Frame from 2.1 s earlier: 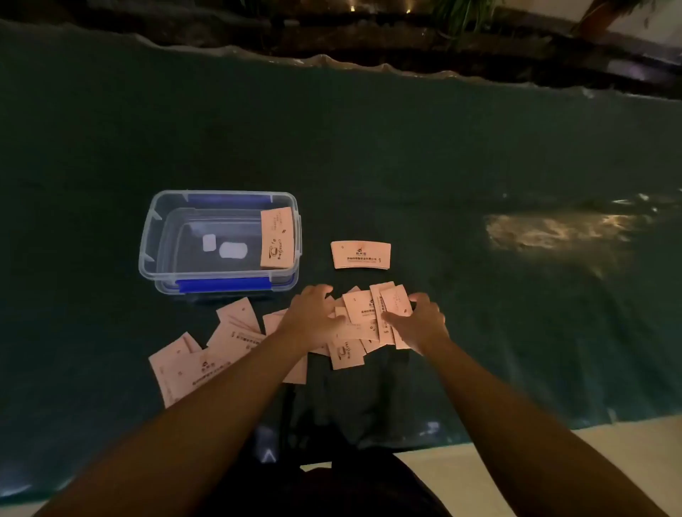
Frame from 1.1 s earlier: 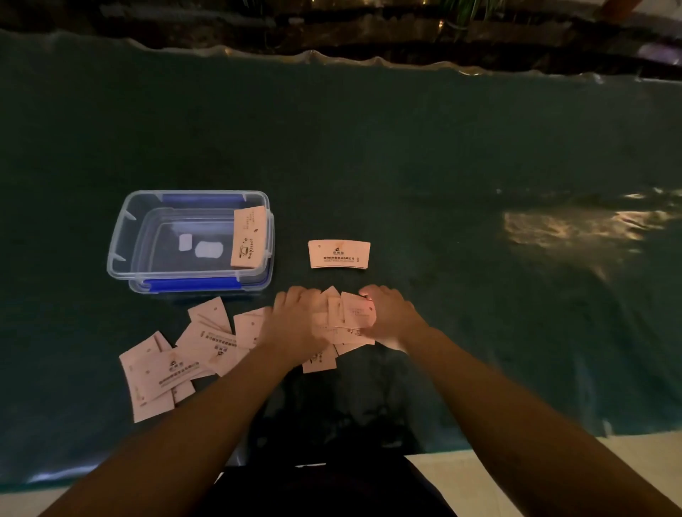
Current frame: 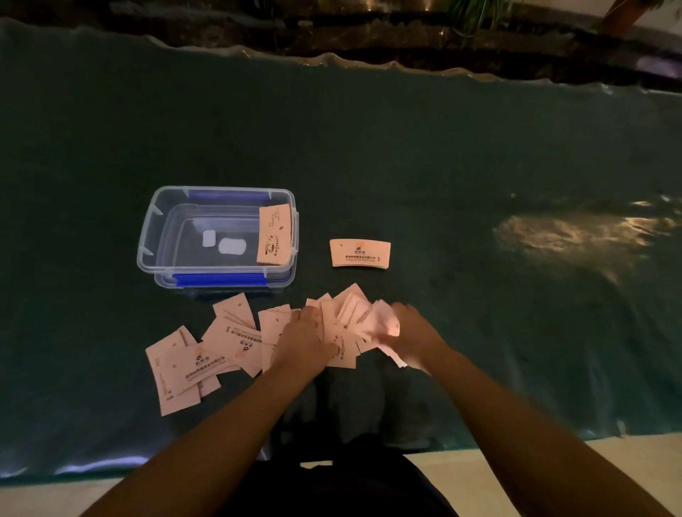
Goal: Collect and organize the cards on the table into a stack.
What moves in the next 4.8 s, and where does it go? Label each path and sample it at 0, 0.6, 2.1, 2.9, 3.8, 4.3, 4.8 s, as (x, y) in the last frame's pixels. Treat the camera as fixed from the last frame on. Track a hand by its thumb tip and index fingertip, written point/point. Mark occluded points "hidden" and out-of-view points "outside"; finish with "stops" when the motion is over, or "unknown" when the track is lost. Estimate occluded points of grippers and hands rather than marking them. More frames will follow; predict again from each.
bunch of pink paper cards: (360, 322) (366, 328) (378, 328) (385, 334) (323, 329) (327, 333) (338, 336)
left hand: (336, 342)/(317, 312) (349, 341)/(348, 328) (329, 324)/(323, 310) (364, 340)/(373, 341) (300, 339)/(284, 332) (318, 330)/(322, 328) (288, 342)/(271, 318)
right hand: (374, 333)/(387, 315) (361, 327)/(381, 317) (388, 321)/(383, 313) (382, 324)/(378, 314) (311, 319)/(319, 302) (319, 326)/(333, 316) (338, 322)/(343, 312)

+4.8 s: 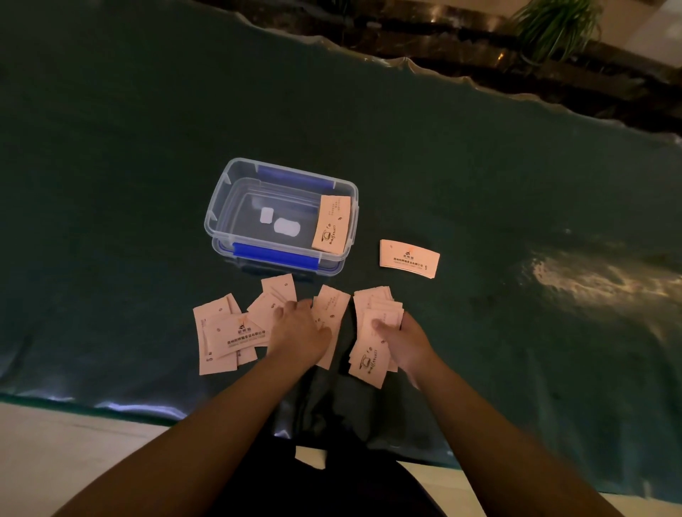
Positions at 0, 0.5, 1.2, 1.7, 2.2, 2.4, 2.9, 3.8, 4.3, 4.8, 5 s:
bunch of pink paper cards: (375, 335) (379, 342) (385, 344) (384, 347) (357, 333) (346, 331) (344, 324) (348, 323) (320, 314) (308, 305) (293, 309)
left hand: (326, 330)/(312, 304) (353, 338)/(345, 314) (360, 345)/(353, 324) (373, 333)/(368, 319) (312, 337)/(316, 302) (286, 336)/(287, 294) (273, 316)/(278, 310) (287, 332)/(297, 309) (274, 290)/(285, 290) (200, 293)/(211, 294) (213, 329)/(193, 315)
right hand: (378, 320)/(383, 312) (386, 334)/(382, 323) (392, 334)/(392, 323) (386, 336)/(387, 325) (355, 321)/(358, 308) (343, 318)/(346, 305) (344, 313)/(343, 306) (342, 319)/(344, 298) (310, 315)/(307, 288) (298, 302)/(299, 280) (284, 308)/(282, 284)

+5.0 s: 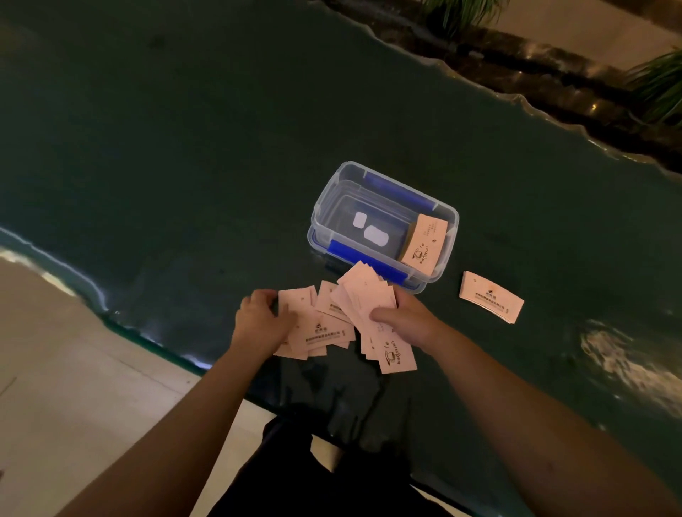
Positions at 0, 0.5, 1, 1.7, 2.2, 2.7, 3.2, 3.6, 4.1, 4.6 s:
bunch of pink paper cards: (373, 317) (362, 323) (342, 343) (376, 345) (350, 326) (354, 330) (372, 340) (361, 337) (367, 339) (389, 338)
left hand: (293, 315)/(276, 296) (310, 354)/(284, 315) (306, 353)/(286, 318) (308, 336)/(288, 294) (313, 336)/(278, 301) (313, 326)/(292, 318) (315, 325)/(290, 309) (330, 323)/(312, 321) (334, 329)/(327, 322) (332, 306)/(329, 299)
right hand: (365, 314)/(368, 290) (355, 333)/(357, 296) (339, 371)/(331, 314) (370, 346)/(379, 317) (342, 324)/(359, 296) (348, 322)/(365, 296) (382, 332)/(390, 317) (357, 329)/(380, 313) (369, 329)/(373, 314) (386, 329)/(383, 315)

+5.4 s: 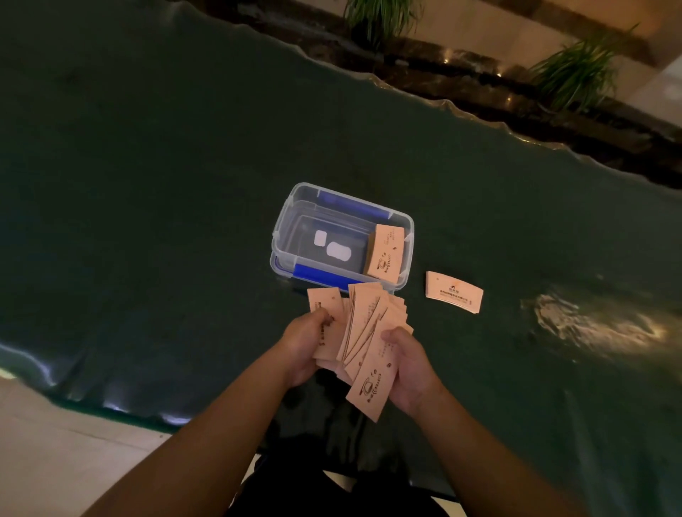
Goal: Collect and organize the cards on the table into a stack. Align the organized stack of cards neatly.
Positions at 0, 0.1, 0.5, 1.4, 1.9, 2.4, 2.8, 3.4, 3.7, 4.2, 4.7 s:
bunch of pink paper cards: (368, 343) (375, 345) (436, 356) (500, 336) (492, 289) (484, 284) (463, 288) (466, 286) (479, 289) (501, 296) (498, 306)
left hand: (331, 316)/(345, 319) (344, 314)/(358, 321) (410, 311)/(438, 329) (506, 315)/(500, 323) (486, 280)/(473, 279) (482, 277)/(454, 279) (464, 278)/(430, 281) (469, 281)/(449, 281) (480, 289)/(466, 271) (503, 311)/(500, 261) (504, 328)/(492, 276)
right hand: (380, 338)/(367, 321) (386, 340)/(372, 324) (442, 351)/(425, 334) (505, 310)/(491, 321) (541, 295)/(508, 290) (497, 279)/(495, 280) (480, 283)/(479, 289) (483, 290)/(480, 288) (498, 305)/(500, 282) (506, 336)/(498, 289) (483, 341)/(489, 293)

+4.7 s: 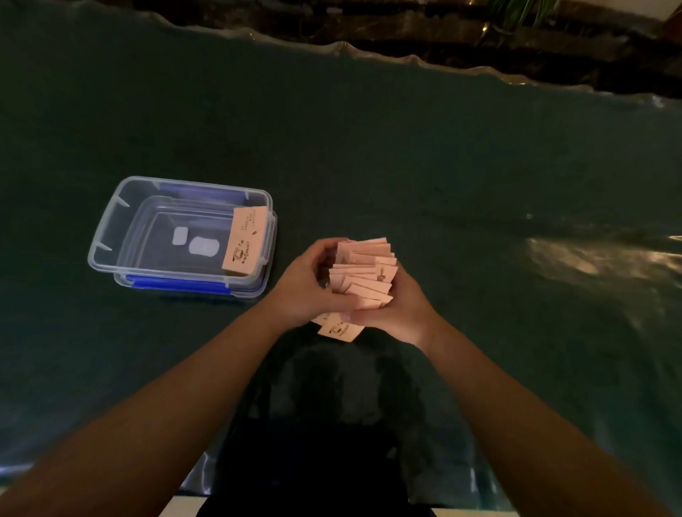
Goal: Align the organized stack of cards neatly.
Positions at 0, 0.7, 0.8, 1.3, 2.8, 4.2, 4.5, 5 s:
bunch of pink paper cards: (360, 281) (350, 290) (349, 293) (349, 296) (340, 289) (334, 295) (334, 290) (343, 296)
left hand: (358, 307)/(350, 247) (355, 330)/(343, 262) (354, 331)/(339, 267) (346, 330)/(344, 264) (341, 328)/(338, 254) (337, 331)/(337, 274) (336, 327)/(333, 260) (327, 328)/(326, 272)
right hand: (345, 325)/(358, 266) (343, 324)/(368, 264) (348, 325)/(366, 271) (351, 323)/(360, 269) (333, 323)/(347, 263) (330, 329)/(335, 269) (340, 327)/(339, 267) (351, 327)/(357, 262)

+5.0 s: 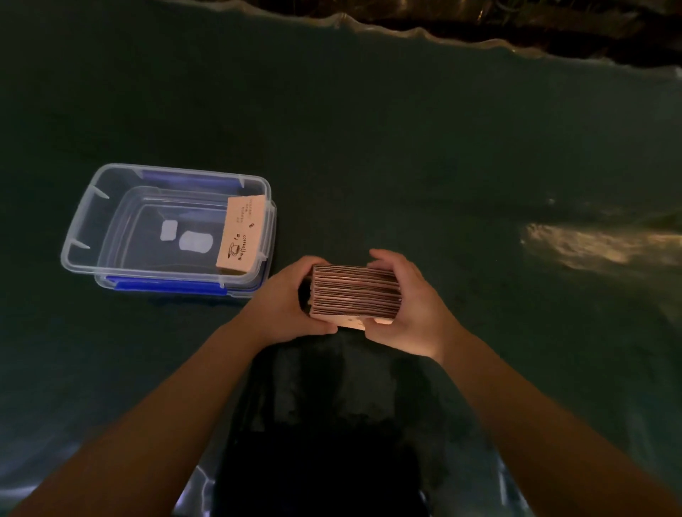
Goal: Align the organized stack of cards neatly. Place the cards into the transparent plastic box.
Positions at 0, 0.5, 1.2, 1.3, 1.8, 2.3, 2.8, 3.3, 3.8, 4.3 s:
bunch of pink paper cards: (354, 294) (350, 301) (353, 293) (353, 292) (353, 297) (354, 291) (355, 288) (263, 232) (131, 173) (164, 222)
left hand: (337, 331)/(334, 268) (329, 334)/(328, 269) (331, 327)/(329, 246) (331, 325)/(331, 250) (332, 324)/(332, 264) (328, 324)/(329, 261) (328, 323)/(326, 261) (257, 243)/(251, 209) (111, 157)/(131, 153) (156, 198)/(167, 202)
right hand: (364, 329)/(368, 256) (369, 337)/(380, 278) (368, 331)/(379, 256) (367, 329)/(381, 254) (370, 334)/(376, 266) (372, 329)/(381, 265) (370, 331)/(378, 276) (263, 288)/(283, 246) (120, 162)/(158, 162) (161, 204)/(166, 215)

